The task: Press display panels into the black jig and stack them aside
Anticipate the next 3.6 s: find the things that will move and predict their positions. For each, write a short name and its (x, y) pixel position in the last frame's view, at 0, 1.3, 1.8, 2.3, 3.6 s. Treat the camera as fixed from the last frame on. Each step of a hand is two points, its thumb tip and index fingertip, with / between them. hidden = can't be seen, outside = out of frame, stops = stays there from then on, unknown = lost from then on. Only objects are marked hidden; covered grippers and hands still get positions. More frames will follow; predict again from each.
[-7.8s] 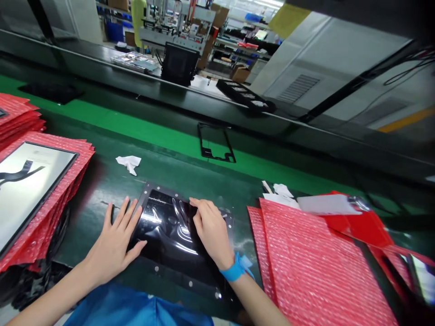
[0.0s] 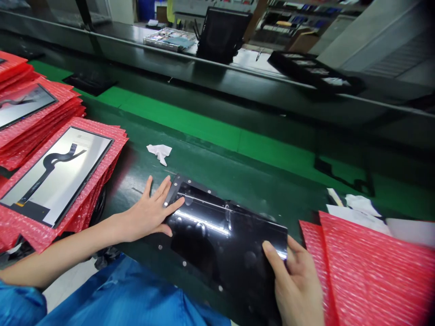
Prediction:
black display panel: (226, 249) (206, 236) (206, 235) (203, 231) (214, 241)
right hand: (267, 240)/(282, 229) (265, 227)/(279, 220) (278, 272)/(282, 252) (253, 299)/(279, 251) (243, 211)/(231, 200)

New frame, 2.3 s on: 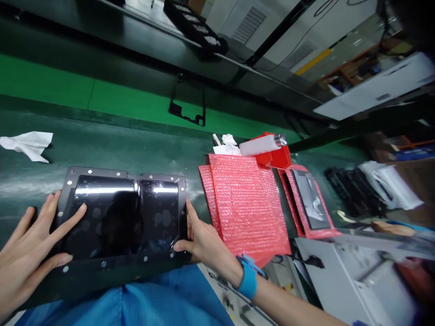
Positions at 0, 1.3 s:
black display panel: (122, 218) (129, 225)
left hand: (66, 242)/(81, 210) (88, 266)/(63, 217)
right hand: (176, 245)/(187, 198) (150, 183)/(137, 177)

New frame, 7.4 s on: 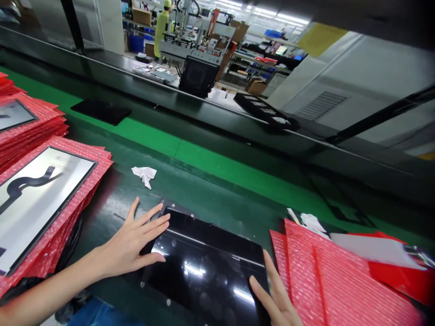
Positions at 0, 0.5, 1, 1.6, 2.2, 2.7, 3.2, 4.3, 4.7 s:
black display panel: (207, 269) (206, 266) (203, 269) (207, 280) (202, 274) (194, 265) (192, 256) (197, 266) (195, 265)
left hand: (160, 254)/(172, 222) (160, 252)/(172, 221) (155, 240)/(165, 214) (150, 242)/(168, 227) (148, 259)/(167, 226) (167, 229)/(176, 203) (173, 230)/(184, 204) (169, 229)/(172, 207) (167, 224)/(176, 206)

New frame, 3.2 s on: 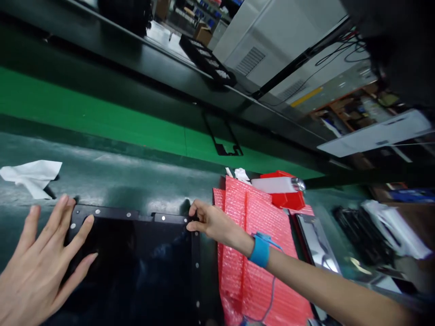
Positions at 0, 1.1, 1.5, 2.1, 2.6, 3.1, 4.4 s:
black display panel: (126, 273) (137, 275) (133, 277) (125, 266) (125, 269) (123, 276) (138, 300)
left hand: (95, 252)/(99, 215) (91, 250)/(89, 220) (88, 243)/(93, 217) (36, 321)/(64, 270) (51, 315)/(74, 267) outside/(54, 273) outside/(53, 293)
right hand: (186, 225)/(191, 216) (185, 222)/(191, 213) (184, 224)/(192, 214) (184, 301)/(196, 245) (185, 292)/(200, 251) (194, 289)/(196, 255) (157, 246)/(150, 223)

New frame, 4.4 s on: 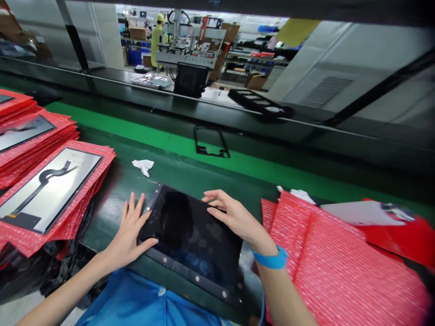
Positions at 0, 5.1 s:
black display panel: (49, 187) (208, 250)
left hand: (154, 237)/(155, 209) (157, 221)/(165, 196)

